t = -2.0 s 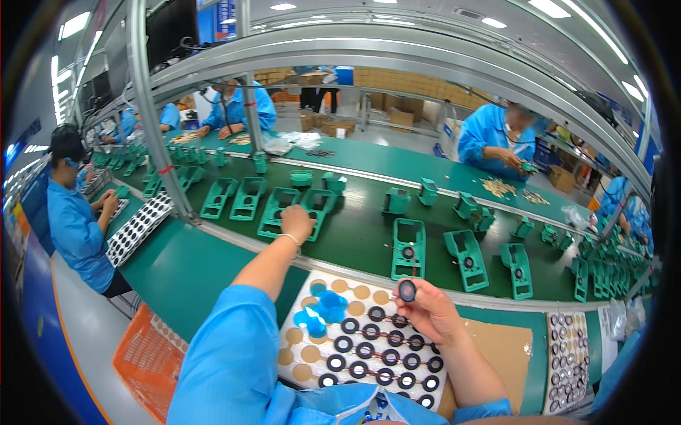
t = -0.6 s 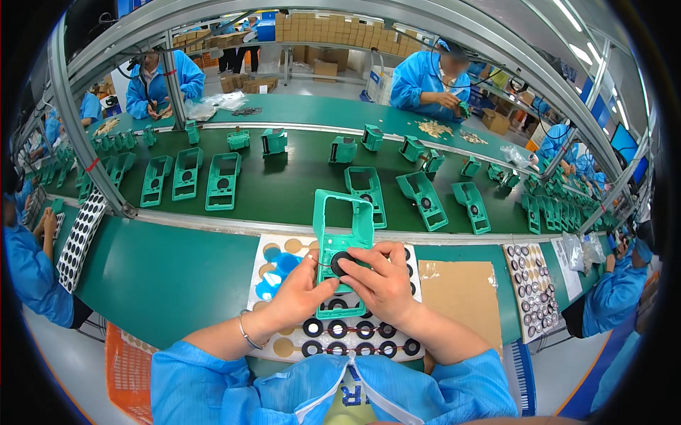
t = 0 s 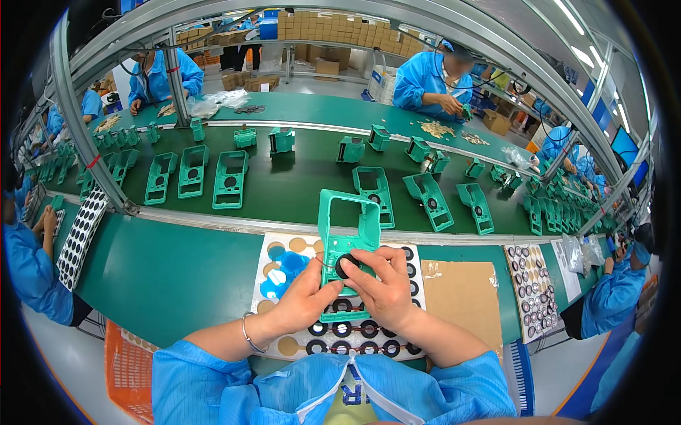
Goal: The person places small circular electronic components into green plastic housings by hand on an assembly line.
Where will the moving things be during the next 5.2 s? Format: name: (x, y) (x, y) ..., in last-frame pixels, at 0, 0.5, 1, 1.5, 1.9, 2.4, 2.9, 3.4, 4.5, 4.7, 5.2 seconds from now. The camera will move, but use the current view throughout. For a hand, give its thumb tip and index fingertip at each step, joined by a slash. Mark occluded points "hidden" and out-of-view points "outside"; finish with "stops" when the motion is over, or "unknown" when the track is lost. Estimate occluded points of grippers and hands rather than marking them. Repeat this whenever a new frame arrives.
green plastic housing: (348, 255) (341, 246) (301, 192) (299, 195) (303, 187) stops
small round black speaker with wire: (347, 267) (338, 263) (301, 195) stops
small round black speaker with wire: (313, 285) (313, 285) (313, 285) (313, 285) (302, 281) (288, 277) (300, 283) (293, 263) (314, 261) (314, 261) (310, 265)
left hand: (338, 284)/(342, 256) (328, 280)/(336, 252) (301, 193)/(303, 191) (295, 197)/(288, 184) (315, 288)/(318, 282) (305, 275)/(305, 272) (303, 267)/(302, 263) (298, 261)/(299, 260) (297, 260)/(301, 261) (297, 260)/(303, 260) (294, 259)/(297, 263)
right hand: (349, 282)/(346, 263) (372, 252)/(384, 227) (376, 244)/(379, 229) (360, 281)/(359, 269) (342, 270)/(342, 262) (338, 242)/(337, 234) (326, 275)/(323, 273) (311, 278)/(311, 252) (318, 267)/(315, 241) (314, 271)/(312, 246) (311, 277)/(304, 251)

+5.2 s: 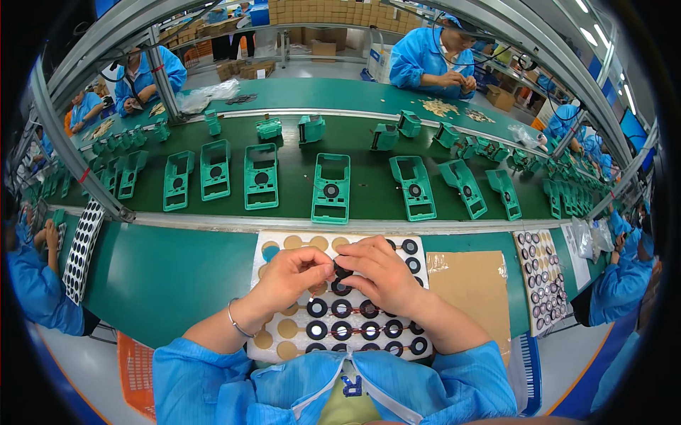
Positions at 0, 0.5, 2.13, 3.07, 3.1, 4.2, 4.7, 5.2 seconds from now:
green plastic housing: (261, 176) (261, 176) (316, 238) (304, 235) (305, 234) (270, 171) (263, 173) (263, 173)
small round black speaker with wire: (343, 268) (360, 236) (316, 246) (300, 247) (304, 247) (269, 174) (262, 176) (262, 176)
small round black speaker with wire: (410, 246) hidden hidden hidden hidden hidden hidden (300, 273)
left hand: (330, 267)/(333, 270) (272, 254)/(271, 254) (305, 264)/(309, 250) (294, 269)/(294, 252) (294, 270)/(294, 251) (265, 177)/(262, 181) (268, 240)/(271, 224) (285, 268)/(299, 255)
right hand: (349, 284)/(342, 259) (367, 244)/(363, 218) (328, 263)/(323, 245) (325, 262)/(314, 245) (325, 261)/(317, 242) (341, 247)/(342, 241) (353, 240)/(353, 236) (293, 258)/(296, 246)

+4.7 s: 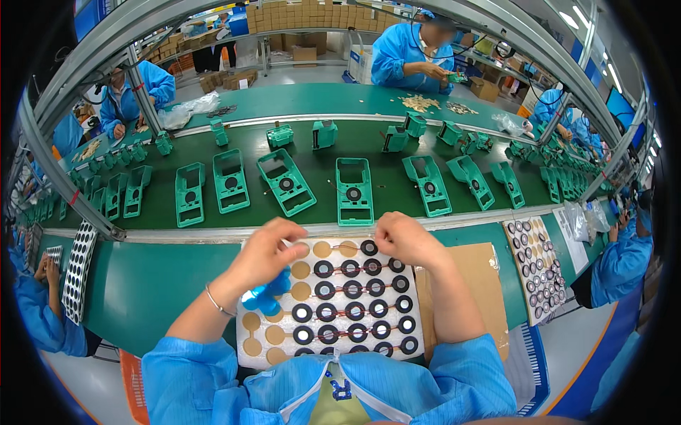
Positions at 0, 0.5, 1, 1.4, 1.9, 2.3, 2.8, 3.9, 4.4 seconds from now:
green plastic housing: (231, 181) (231, 181) (231, 181) (231, 181) (231, 181) (231, 181) (236, 180) (275, 249) (268, 250)
small round black speaker with wire: hidden (326, 280) (317, 261) (310, 267) (326, 239) (310, 253) (304, 245) (272, 260) (268, 261)
left hand: (300, 249)/(301, 233) (330, 275)/(338, 261) (307, 268)/(312, 257) (302, 267)/(307, 265) (265, 259)/(266, 260) (245, 254)/(245, 253) (228, 191)/(221, 193) (269, 275)/(275, 261) (265, 279)/(269, 263)
right hand: (382, 241)/(382, 237) (338, 264)/(339, 252) (330, 275)/(319, 246) (330, 280)/(313, 250) (331, 262)/(325, 224) (322, 272)/(310, 239) (321, 255)/(309, 228) (301, 273)/(287, 261) (294, 276)/(281, 261)

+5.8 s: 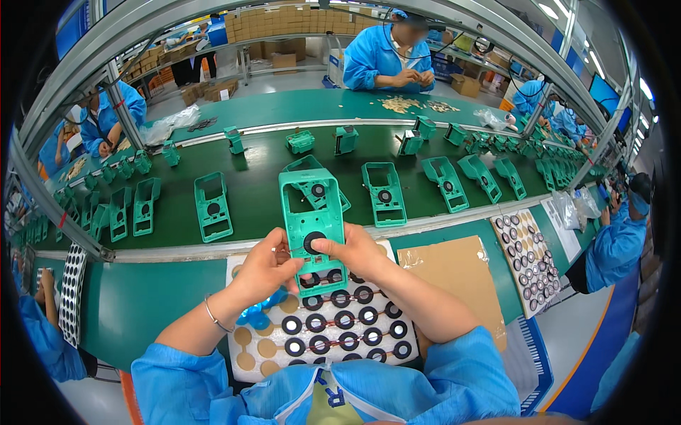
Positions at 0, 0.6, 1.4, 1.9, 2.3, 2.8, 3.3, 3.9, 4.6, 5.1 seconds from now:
green plastic housing: (384, 194) (384, 194) (385, 177) (383, 185) stops
green plastic housing: (314, 233) (279, 192) (288, 190) stops
green plastic housing: (213, 206) (213, 206) (213, 206) (213, 206) (213, 206) (213, 206) (213, 206) (213, 206) (231, 201) (260, 268)
small round black speaker with wire: (315, 242) (278, 194) (288, 193) stops
small round black speaker with wire: hidden (350, 256) (350, 256) (330, 255) (309, 253) (312, 273) (303, 280) (310, 265) (312, 244) (279, 272)
left hand: (302, 260)/(300, 245) (274, 199)/(269, 192) (268, 214)/(265, 205) (305, 273)/(307, 266) (287, 266)/(305, 265) (292, 285)/(299, 280) (284, 287)/(289, 288) (227, 274)/(222, 274) (229, 205)/(229, 209) (264, 283)/(266, 274)
right hand: (314, 243)/(309, 237) (327, 211)/(331, 194) (363, 192)/(368, 172) (336, 254)/(334, 248) (309, 277)/(294, 263) (310, 289)/(295, 257) (305, 299)/(292, 271) (312, 280)/(299, 251) (314, 259)/(310, 238) (292, 286)/(279, 272)

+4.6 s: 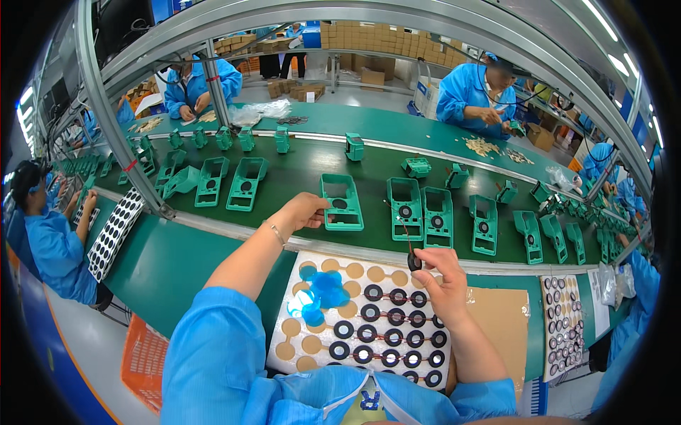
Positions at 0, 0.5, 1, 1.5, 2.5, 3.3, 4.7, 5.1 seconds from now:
green plastic housing: (340, 202) (386, 272) (380, 271) (375, 269) (349, 203) (327, 196) stops
small round black speaker with wire: (414, 261) (381, 280) (380, 282) (375, 280) (347, 204) (327, 203) stops
small round black speaker with wire: (399, 295) (399, 295) (399, 295) (399, 295) (399, 295) (399, 295) (353, 285) (349, 290)
left hand: (328, 205)/(326, 209) (363, 287)/(363, 278) (362, 291)/(362, 280) (359, 292)/(360, 280) (336, 206)/(332, 208) (338, 294)/(340, 287) (328, 282)/(333, 282) (324, 285)/(326, 289)
right hand: (413, 275)/(417, 255) (388, 295)/(385, 279) (387, 296)/(380, 283) (385, 295)/(384, 277) (398, 261)/(404, 248) (378, 273)/(383, 273) (342, 300)/(340, 269) (336, 305)/(332, 275)

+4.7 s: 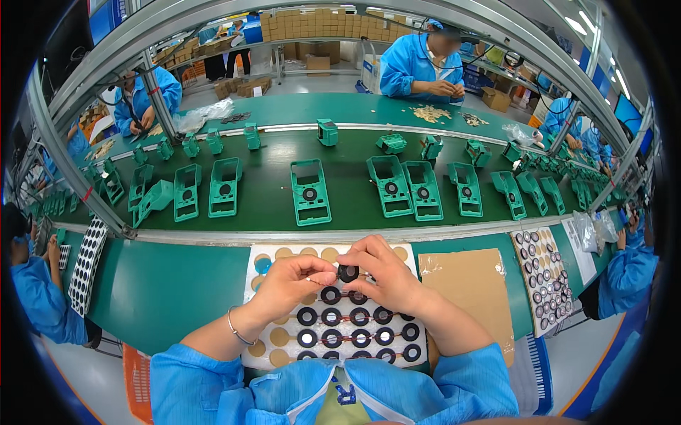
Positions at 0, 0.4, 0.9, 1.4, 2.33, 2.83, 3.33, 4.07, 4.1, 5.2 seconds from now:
green plastic housing: (225, 187) (225, 187) (225, 187) (225, 187) (241, 186) (304, 258) (298, 258) (289, 252) (292, 253) (258, 188)
small round black speaker with wire: (348, 272) (340, 278) (351, 248) (338, 261) (347, 241) (303, 264) (297, 267) (289, 266) (291, 266) (257, 189)
left hand: (331, 275)/(335, 274) (327, 279)/(330, 282) (273, 268)/(273, 271) (260, 258)/(257, 255) (237, 194)/(234, 197) (300, 283)/(303, 267) (301, 288)/(301, 274) (295, 288)/(295, 270) (296, 289)/(294, 270) (301, 283)/(298, 273)
right hand: (348, 289)/(341, 260) (343, 296)/(334, 267) (352, 263)/(349, 229) (348, 271)/(334, 248) (357, 246)/(353, 229) (319, 282)/(310, 266) (319, 283)/(308, 271) (321, 262)/(324, 241) (325, 253)/(333, 232) (326, 240)/(325, 235)

